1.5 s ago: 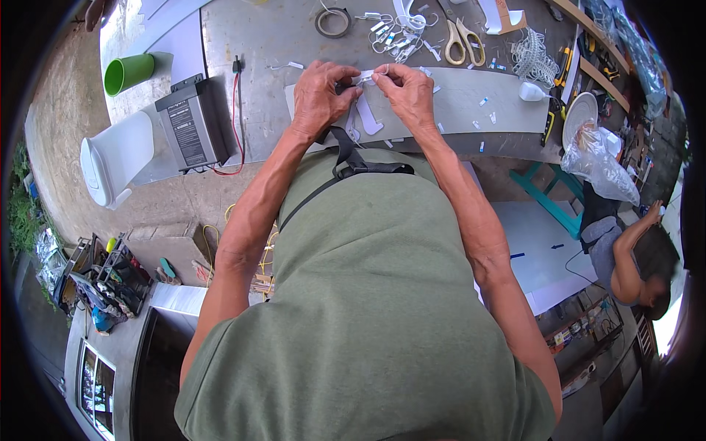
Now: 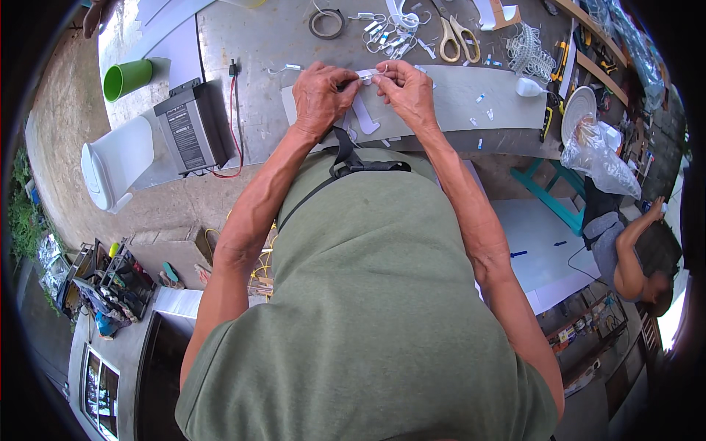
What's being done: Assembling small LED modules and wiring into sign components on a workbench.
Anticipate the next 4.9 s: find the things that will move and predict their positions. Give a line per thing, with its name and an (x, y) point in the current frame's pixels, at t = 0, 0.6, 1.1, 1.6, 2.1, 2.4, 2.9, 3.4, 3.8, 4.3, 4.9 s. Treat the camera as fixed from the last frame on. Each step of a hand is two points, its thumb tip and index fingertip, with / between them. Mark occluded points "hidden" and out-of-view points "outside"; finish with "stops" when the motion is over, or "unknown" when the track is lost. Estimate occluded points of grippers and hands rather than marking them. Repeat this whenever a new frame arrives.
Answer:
wired LED module string: (366, 76) (365, 76) (363, 76) (349, 81) (346, 82) (352, 87) (356, 93) stops
left hand: (357, 83)/(354, 77) (357, 83)/(354, 75) (358, 82)/(355, 75) (333, 74)/(333, 62) (326, 93)/(324, 79) (344, 107)/(342, 97) (354, 118)/(350, 105) (357, 124)/(353, 106) (346, 99)/(347, 85) (348, 91)/(348, 81) (352, 92)/(347, 82)
right hand: (374, 78)/(377, 71) (375, 78)/(384, 67) (366, 78)/(381, 67) (362, 76)/(379, 64) (362, 74)/(380, 60) (361, 73)/(379, 61) (369, 73)/(383, 63) (354, 101)/(358, 96) (358, 102)/(360, 97) (356, 107)/(357, 97) (355, 111)/(359, 107)

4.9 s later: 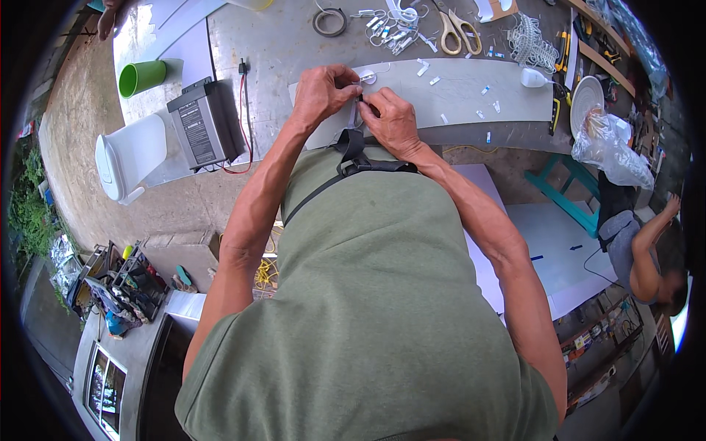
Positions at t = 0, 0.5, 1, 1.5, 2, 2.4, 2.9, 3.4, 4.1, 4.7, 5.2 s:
white plastic sign letter: (359, 109) (358, 109) (359, 110) (361, 111) (362, 110) (359, 111) (363, 101) (367, 98) stops
left hand: (358, 88)/(354, 79) (355, 88)/(353, 79) (359, 89)/(353, 78) (352, 92)/(352, 80) (356, 93)/(353, 80) (354, 91)/(358, 63) (348, 89)/(337, 67) (353, 92)/(361, 86) stops
right hand: (362, 107)/(366, 103) (362, 105)/(369, 104) (367, 106)/(367, 100) (366, 107)/(363, 96) (372, 104)/(371, 98) (356, 118)/(372, 109) (375, 97)/(376, 87) (380, 92)/(380, 86) (373, 97)/(377, 90) (398, 74)/(391, 66) (381, 116)/(392, 92)

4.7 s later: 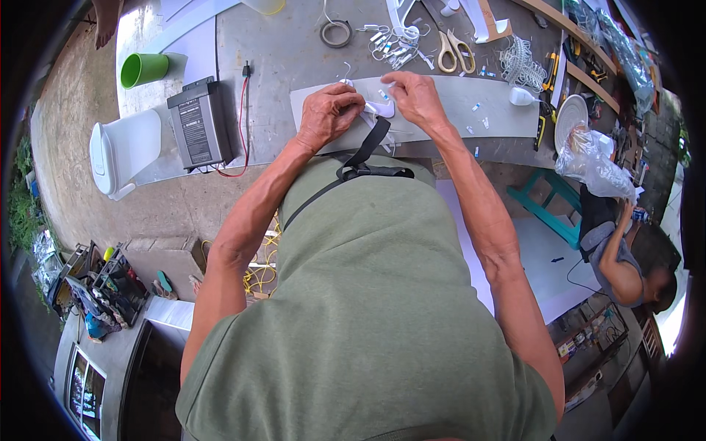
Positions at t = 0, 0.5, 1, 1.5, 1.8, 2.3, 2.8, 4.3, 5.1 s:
right hand: (395, 89)/(388, 80) (376, 128)/(388, 105) (367, 111)/(370, 107) (376, 114)/(378, 103) (377, 113)/(376, 107) (375, 111)/(377, 106) (373, 110)/(375, 104) (369, 108)/(372, 104) (393, 120)/(396, 107)

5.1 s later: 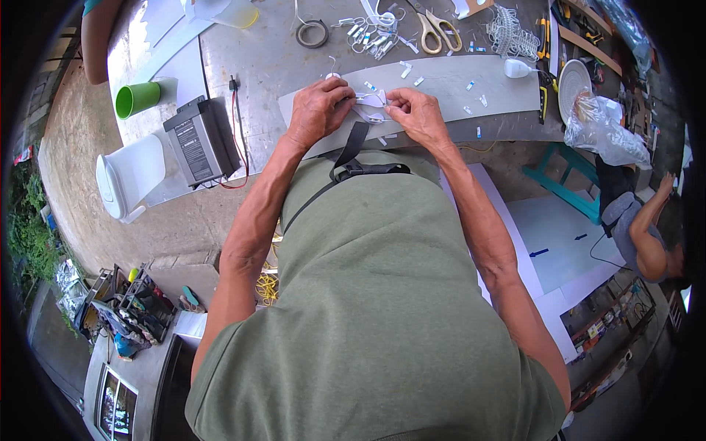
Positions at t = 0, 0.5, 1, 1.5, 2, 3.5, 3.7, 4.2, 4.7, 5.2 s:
wired LED module string: (368, 96) (368, 96) (367, 98) (362, 97) (350, 97) stops
left hand: (351, 102)/(352, 96) (353, 102)/(352, 96) (353, 102)/(352, 96) (352, 102)/(352, 95) (339, 104)/(350, 79) unknown
right hand: (387, 111)/(389, 97) (384, 109)/(385, 103) (381, 104)/(378, 97) (369, 109)/(369, 93) stops

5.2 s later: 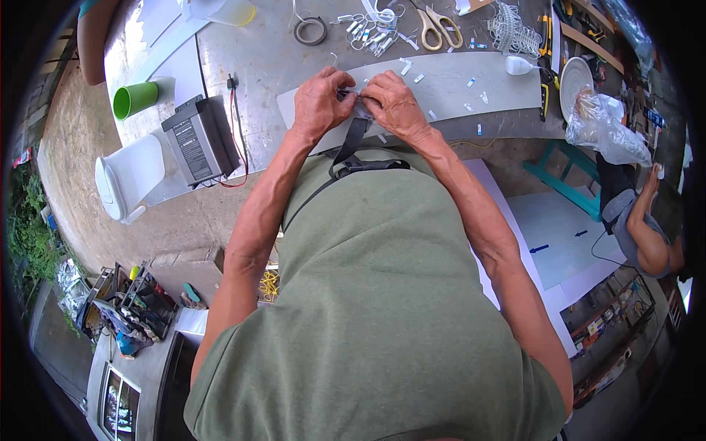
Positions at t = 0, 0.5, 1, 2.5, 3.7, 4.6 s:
wired LED module string: (355, 93) (355, 91) (367, 97) (376, 90) (382, 91) (373, 88)
left hand: (353, 96)/(351, 85) (353, 94)/(353, 85) (333, 93)/(338, 82) (374, 99)/(374, 87) (385, 90)/(380, 89) (363, 85)/(361, 86)
right hand: (368, 102)/(367, 95) (371, 112)/(365, 101) (401, 113)/(401, 101) (388, 87)/(385, 84) (389, 89)/(386, 87) (397, 88)/(394, 91)

